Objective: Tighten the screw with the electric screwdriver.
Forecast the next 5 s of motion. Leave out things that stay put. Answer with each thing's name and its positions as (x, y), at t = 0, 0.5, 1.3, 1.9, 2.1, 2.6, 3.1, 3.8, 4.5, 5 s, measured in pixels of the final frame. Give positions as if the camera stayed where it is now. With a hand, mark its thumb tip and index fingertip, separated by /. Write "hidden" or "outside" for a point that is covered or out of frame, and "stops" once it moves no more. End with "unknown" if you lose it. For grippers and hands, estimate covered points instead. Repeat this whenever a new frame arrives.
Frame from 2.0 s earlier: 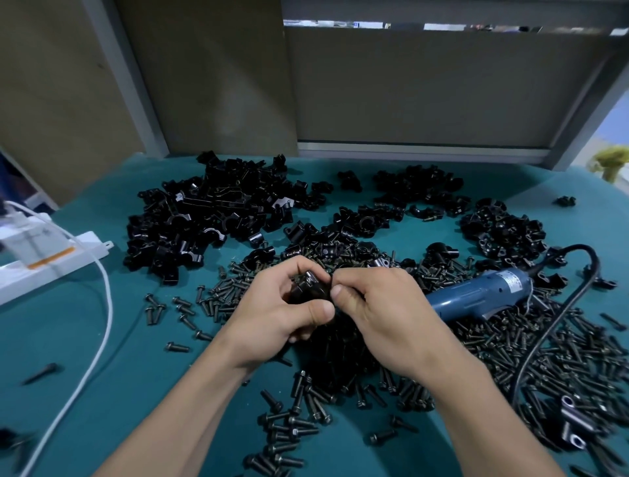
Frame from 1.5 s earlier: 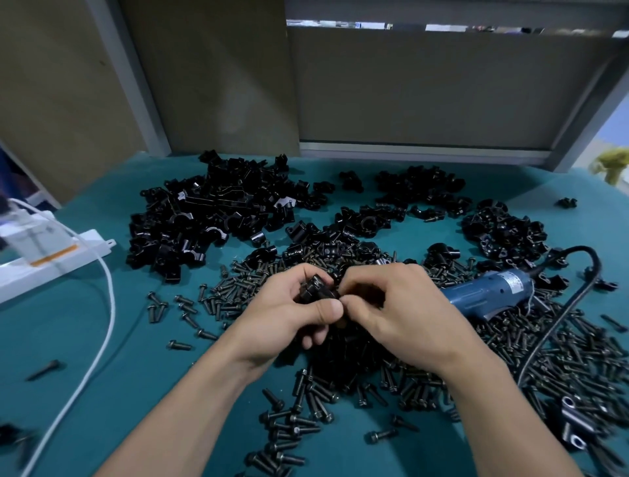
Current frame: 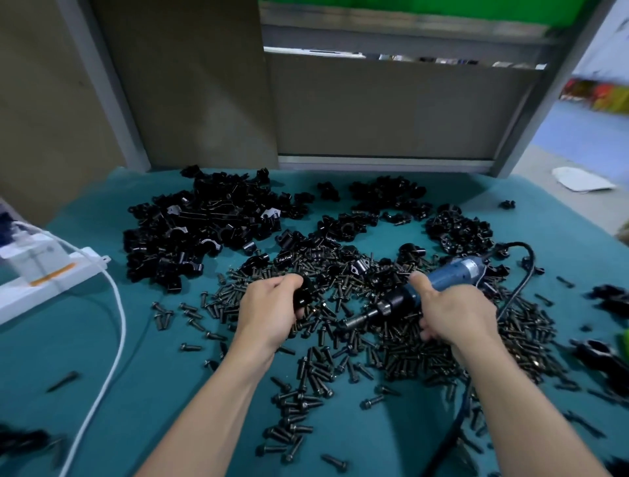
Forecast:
blue electric screwdriver: (425, 290) (423, 286) (415, 235) (407, 236) (407, 236) (401, 236) (401, 233) (398, 233) (398, 230) (418, 237)
black plastic ring clamp: (303, 293) (301, 284) (299, 299) (306, 302) (306, 300) (301, 298) (300, 298) (300, 300) (298, 297) (289, 290)
dark metal screw: (319, 306) (320, 298) (322, 286) (317, 285) (316, 283) hidden hidden hidden hidden hidden
left hand: (296, 277)/(304, 301) (326, 293)/(310, 285) (327, 305)/(295, 313) (335, 313)/(298, 317) (335, 313)/(298, 317) (331, 311)/(294, 315) (330, 311)/(295, 316) (329, 311)/(297, 320) (329, 303)/(318, 316) (285, 257)/(296, 288)
right hand: (416, 267)/(422, 315) (402, 271)/(410, 279) (394, 215)/(402, 216) (387, 217)/(395, 218) (388, 216)/(396, 216) (381, 218)/(390, 223) (378, 219)/(389, 218) (375, 219)/(388, 217) (374, 216)/(387, 207) (417, 222)/(409, 227)

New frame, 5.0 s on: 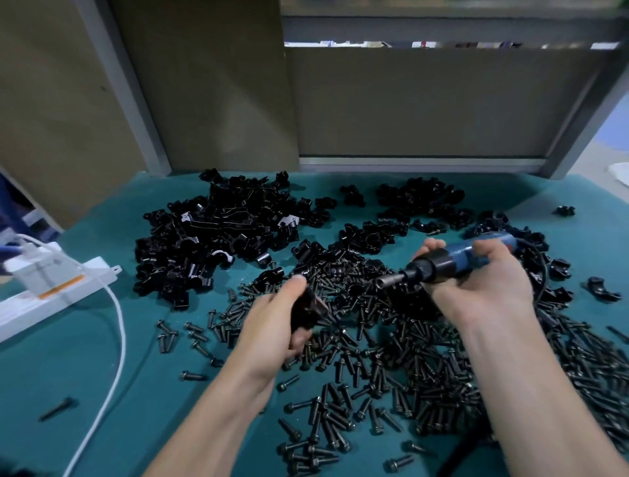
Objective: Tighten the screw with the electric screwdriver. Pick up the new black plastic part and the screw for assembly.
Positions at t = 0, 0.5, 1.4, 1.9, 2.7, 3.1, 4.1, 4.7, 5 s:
blue electric screwdriver: (460, 257) (419, 292) (422, 306) stops
black plastic ring clamp: (306, 309) (274, 279) outside (5, 390) stops
black plastic clamp body: hidden hidden hidden hidden (255, 226) (285, 253) hidden (311, 301) (327, 295)
left hand: (299, 277)/(312, 311) (255, 262)/(280, 274) outside (33, 368)/outside (241, 275)/(223, 233) (290, 266)/(284, 228) (336, 306)/(358, 290) (298, 282)/(336, 272) (337, 320)/(344, 270)
right hand: (459, 237)/(448, 240) (430, 292)/(447, 276) outside (101, 296)/(40, 302) (255, 252)/(256, 221) (300, 253)/(288, 232) (344, 306)/(331, 289) (322, 311)/(305, 308) (342, 297)/(338, 290)

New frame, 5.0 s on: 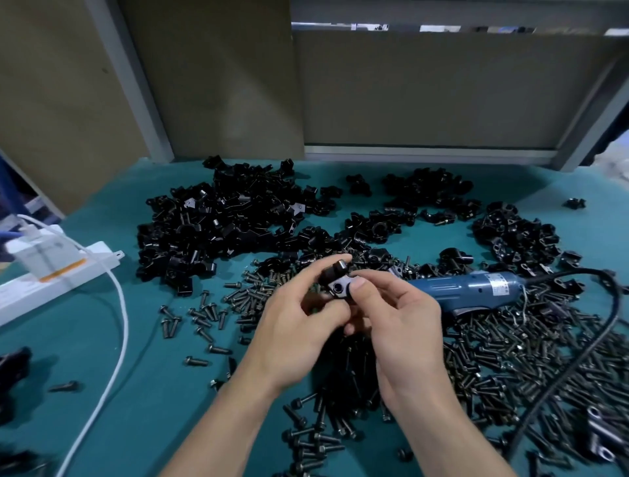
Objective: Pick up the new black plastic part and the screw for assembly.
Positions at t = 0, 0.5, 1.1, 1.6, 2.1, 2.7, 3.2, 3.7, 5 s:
black plastic clamp body: (336, 280) (306, 277) (297, 273) (322, 286) (324, 285) (325, 303) (324, 304) (335, 290) (186, 257)
small black plastic clamp cap: hidden hidden (418, 219) (364, 292) (364, 285) (341, 292) (340, 301) (352, 283) hidden
left hand: (346, 305)/(354, 255) (302, 277)/(327, 269) (295, 270)/(316, 261) (354, 303)/(349, 279) (336, 281)/(346, 269) (346, 339)/(353, 326) (329, 347)/(341, 319) (355, 293)/(351, 272) (183, 247)/(182, 250)
right hand: (351, 283)/(347, 276) (431, 247)/(420, 241) (419, 231)/(411, 213) (373, 277)/(345, 294) (375, 272)/(359, 277) (338, 317)/(331, 279) (336, 323)/(329, 290) (341, 306)/(341, 292) (287, 279)/(263, 282)

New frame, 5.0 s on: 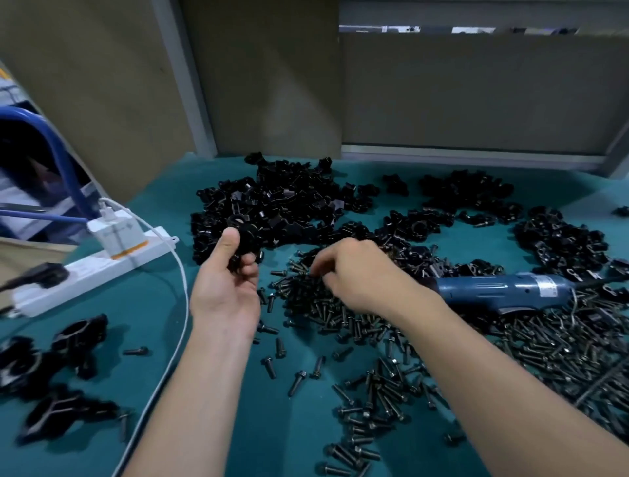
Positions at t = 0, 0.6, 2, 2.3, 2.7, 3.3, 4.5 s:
black plastic clamp body: (242, 242) (235, 252) (344, 278) (360, 285) (364, 284) (359, 285) (366, 287)
small black plastic clamp cap: hidden hidden (357, 274) (376, 280) (380, 279) (375, 281) (383, 281)
dark metal screw: hidden hidden (379, 286) (396, 276) (392, 277) (386, 285) hidden
left hand: (239, 233)/(239, 236) (236, 239)/(230, 244) (353, 279)/(355, 260) (371, 287)/(374, 266) (374, 288)/(376, 268) (370, 283)/(369, 263) (382, 292)/(390, 274)
right hand: (331, 269)/(308, 271) (318, 278)/(310, 281) (382, 284)/(386, 273) (407, 274)/(402, 270) (395, 277)/(396, 282) (388, 284)/(393, 288) (393, 267)/(402, 312)

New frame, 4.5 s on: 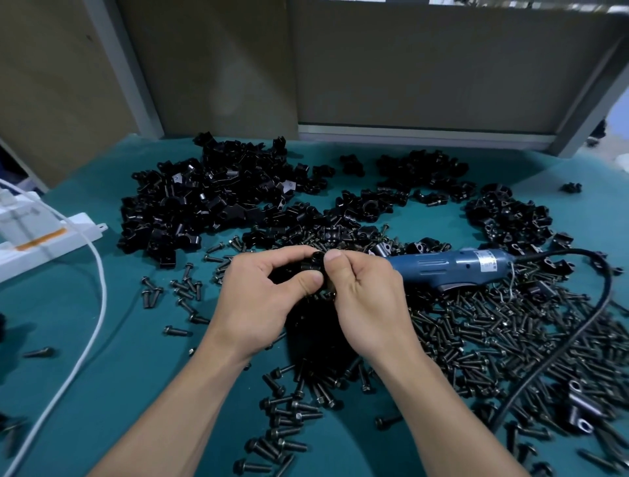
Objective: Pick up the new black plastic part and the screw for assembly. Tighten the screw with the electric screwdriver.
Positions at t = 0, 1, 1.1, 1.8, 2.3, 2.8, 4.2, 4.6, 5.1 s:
blue electric screwdriver: (423, 270) (408, 268) (404, 267) (435, 202) (437, 214) (464, 263) (452, 266) (447, 262) (443, 262)
black plastic clamp body: (300, 269) (256, 252) (258, 253) (266, 257) (270, 262) (295, 281) (292, 295) (289, 296) (283, 292)
small black plastic clamp cap: (317, 262) hidden hidden hidden hidden (314, 282) (313, 292) (309, 291) (301, 284)
left hand: (320, 274)/(322, 253) (280, 243)/(267, 224) (281, 245)/(270, 226) (290, 251)/(280, 229) (294, 258)/(287, 234) (320, 285)/(322, 267) (314, 296)/(311, 271) (308, 296)/(306, 273) (303, 292)/(297, 265)
right hand: (329, 246)/(337, 294) (439, 239)/(443, 274) (431, 234)/(425, 254) (430, 175)/(446, 157) (392, 215)/(417, 186) (445, 233)/(458, 233) (433, 238)/(446, 239) (428, 232)/(441, 232) (419, 233)/(435, 237)

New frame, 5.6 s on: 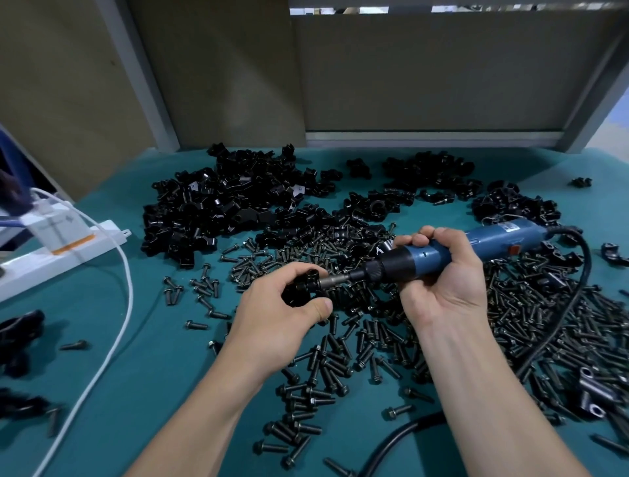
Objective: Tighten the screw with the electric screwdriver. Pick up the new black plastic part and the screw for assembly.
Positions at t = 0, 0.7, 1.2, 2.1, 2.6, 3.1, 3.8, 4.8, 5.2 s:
blue electric screwdriver: (440, 256) (436, 254) (450, 244) (398, 252) (409, 258) stops
black plastic clamp body: (300, 291) (302, 291) (312, 325) (266, 278) (255, 272) (283, 270) (303, 273) stops
small black plastic clamp cap: (312, 284) (309, 284) hidden hidden hidden (295, 269) (314, 268) stops
left hand: (329, 299)/(329, 272) (324, 297)/(325, 292) (333, 310)/(316, 318) (278, 263)/(287, 260) (271, 265)/(274, 260) (306, 280)/(299, 259) (331, 289)/(327, 262) (329, 295)/(325, 258) (329, 298)/(329, 267)
right hand: (422, 228)/(437, 231) (417, 226)/(433, 230) (437, 225)/(447, 206) (411, 239)/(426, 240) (393, 352)/(398, 335) (382, 273)/(381, 276) (333, 262)/(338, 271) (335, 260)/(338, 290) (333, 262)/(332, 283)

